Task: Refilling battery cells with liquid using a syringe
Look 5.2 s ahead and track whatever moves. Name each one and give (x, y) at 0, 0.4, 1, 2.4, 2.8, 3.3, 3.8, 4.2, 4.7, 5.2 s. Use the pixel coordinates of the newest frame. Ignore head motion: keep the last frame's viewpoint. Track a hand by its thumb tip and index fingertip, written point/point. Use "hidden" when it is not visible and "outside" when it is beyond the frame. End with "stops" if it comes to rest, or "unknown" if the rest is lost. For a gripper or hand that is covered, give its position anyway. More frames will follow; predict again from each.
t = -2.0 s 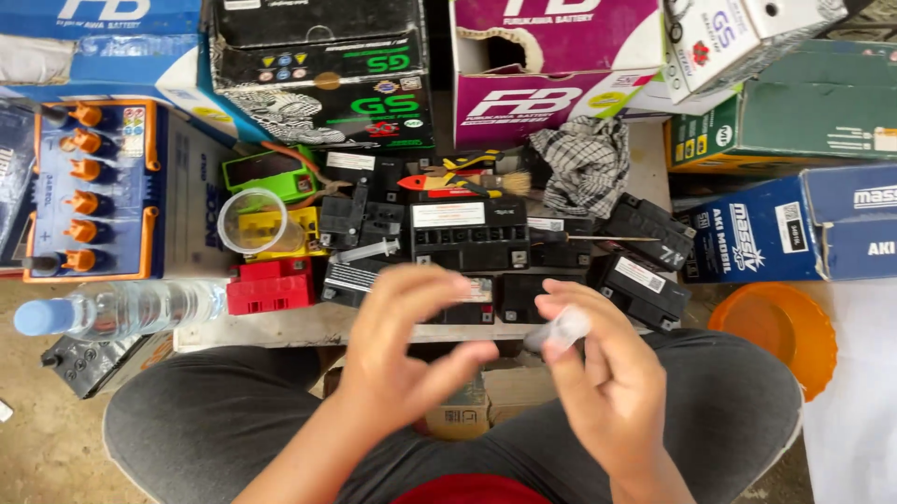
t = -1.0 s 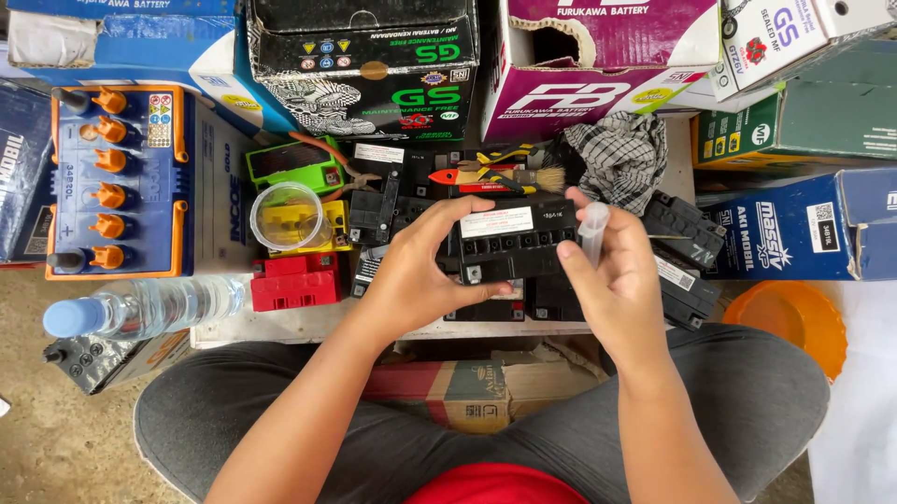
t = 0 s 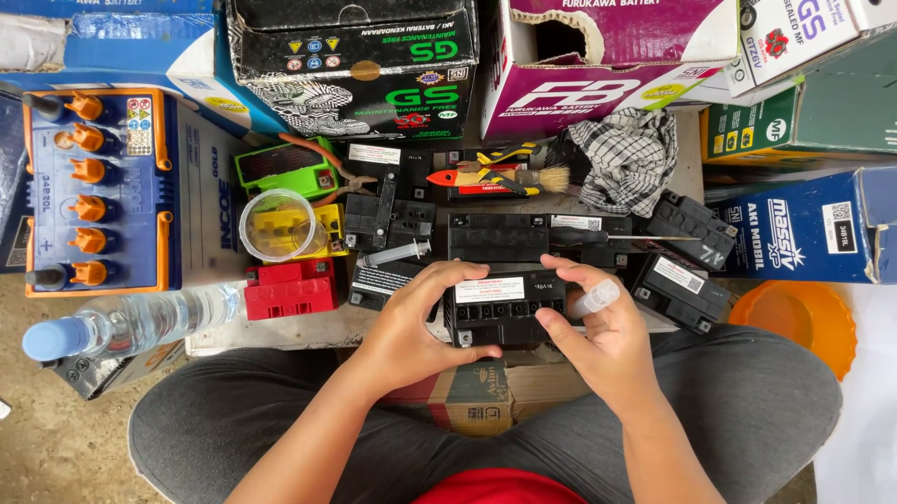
clear plastic syringe with green needle hub: (596, 300) (598, 307) (577, 305) (664, 221) (765, 166) (622, 163) (598, 187) (582, 237) (570, 223) (563, 194)
small black battery with open cells and white label: (507, 308) (512, 311) (512, 313) (515, 236) (520, 238) (513, 236) (494, 230) stops
left hand: (492, 353)/(481, 278) (501, 359)/(492, 280) (501, 360)/(494, 282) (490, 285)/(484, 179) (498, 291)/(481, 202) (527, 316)/(480, 199) (487, 188)/(506, 156) (541, 253)/(564, 187) (543, 240)/(574, 212) (540, 226)/(561, 192)
right hand: (542, 316)/(560, 276) (545, 319)/(559, 284) (530, 359)/(541, 272) (665, 236)/(651, 174) (790, 169)/(875, 56) (639, 159)/(683, 84) (606, 194)/(649, 131) (593, 253)/(630, 222) (607, 227)/(587, 200) (598, 174)/(583, 150)

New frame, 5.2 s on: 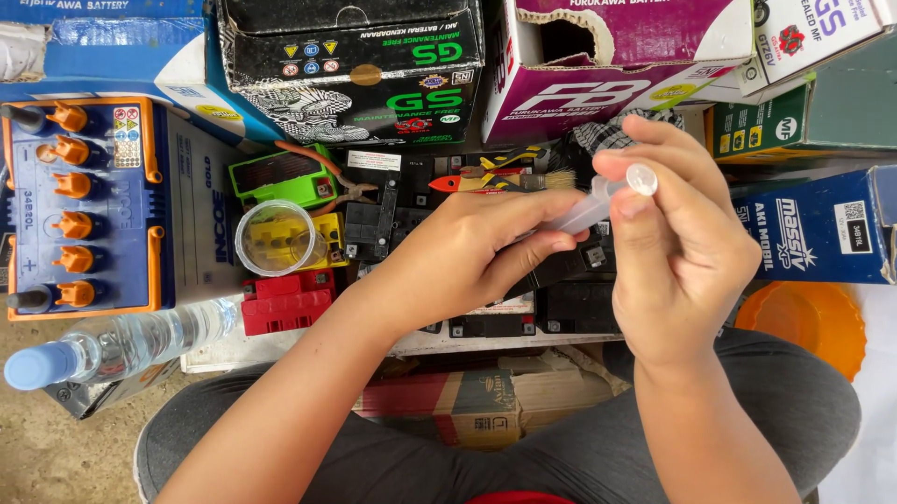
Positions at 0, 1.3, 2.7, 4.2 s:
clear plastic syringe with green needle hub: (591, 210) (590, 189) (596, 180) (597, 179)
left hand: (565, 245)/(587, 207) (563, 235)/(577, 211) (565, 233)/(577, 216) (574, 228)/(595, 181)
right hand: (634, 190)/(613, 163) (630, 147)/(605, 132) (645, 118)/(611, 112) (635, 129)/(622, 115)

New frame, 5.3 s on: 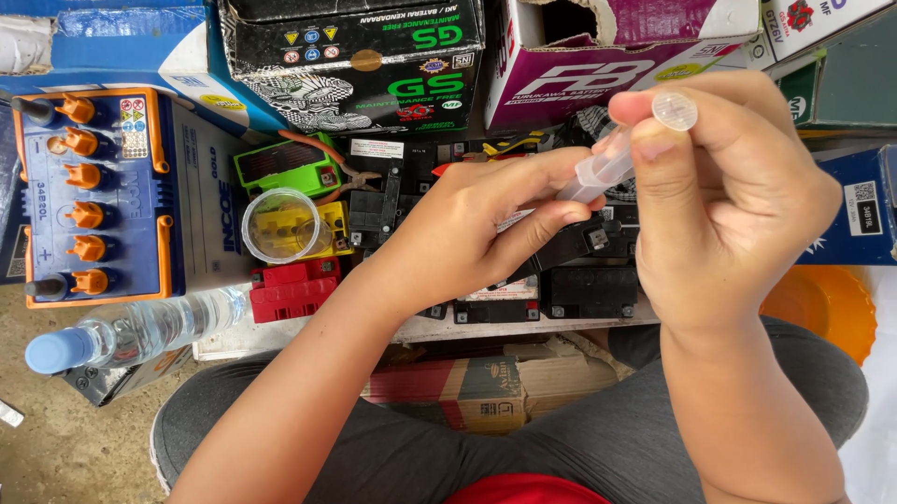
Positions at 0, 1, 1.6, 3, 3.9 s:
clear plastic syringe with green needle hub: (604, 171) (603, 174) (611, 168) (595, 145) outside
left hand: (577, 214)/(601, 168) (571, 218)/(594, 177) (573, 221)/(596, 173) (574, 220)/(611, 172) (880, 407)/outside
right hand: (653, 115)/(630, 105) (659, 116)/(633, 93) (688, 82)/(650, 76) (665, 231)/(693, 168) outside

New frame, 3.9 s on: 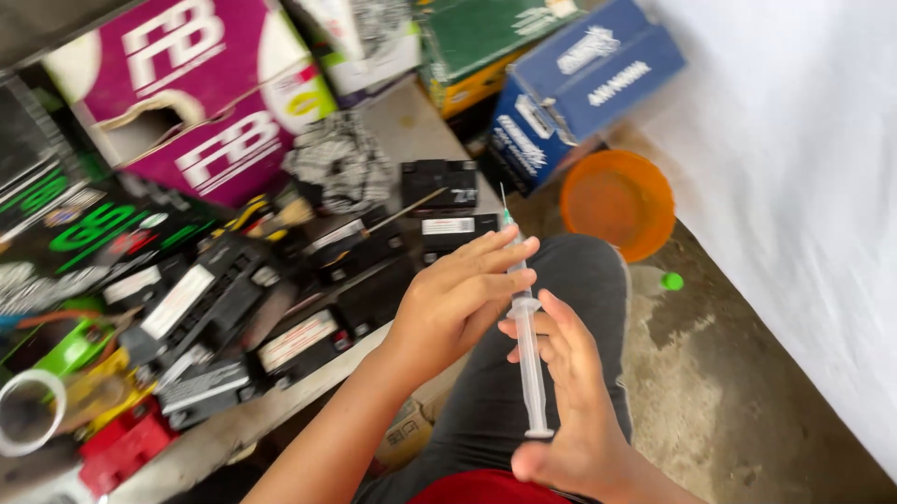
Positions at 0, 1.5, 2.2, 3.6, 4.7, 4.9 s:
clear plastic syringe with green needle hub: (526, 319) (657, 243) stops
left hand: (513, 292)/(528, 281) (615, 240)/(639, 236) (624, 245)/(637, 238) (620, 246)/(633, 243) stops
right hand: (526, 470)/(545, 297) (637, 266)/(655, 229) (644, 252)/(654, 227) (640, 256)/(654, 227) stops

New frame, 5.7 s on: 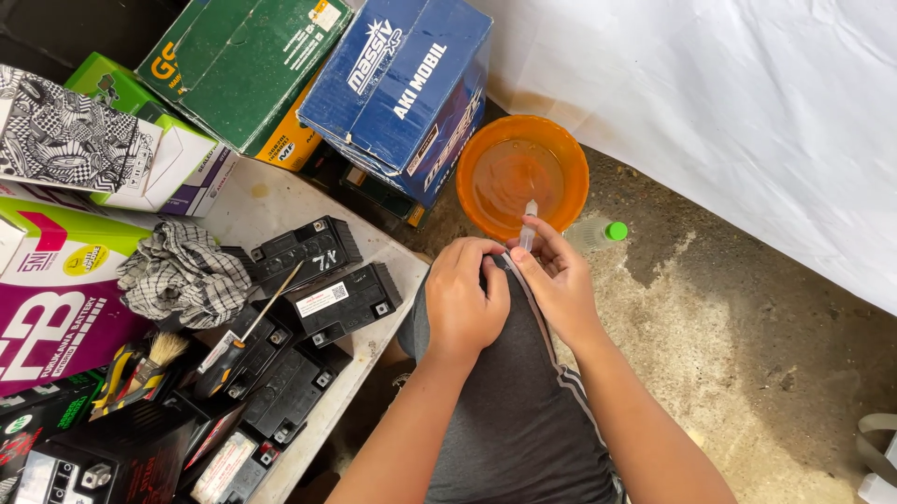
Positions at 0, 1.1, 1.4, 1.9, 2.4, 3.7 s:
clear plastic syringe with green needle hub: (528, 228) (528, 224) (529, 221) (526, 218) (520, 214) outside
left hand: (485, 259)/(501, 255) (485, 259)/(500, 253) (485, 259)/(500, 253) (482, 258)/(497, 252) (483, 264)/(492, 255) outside
right hand: (516, 251)/(525, 218) (516, 245)/(524, 220) (516, 241)/(523, 219) (515, 235)/(515, 221) (513, 241)/(516, 223) outside

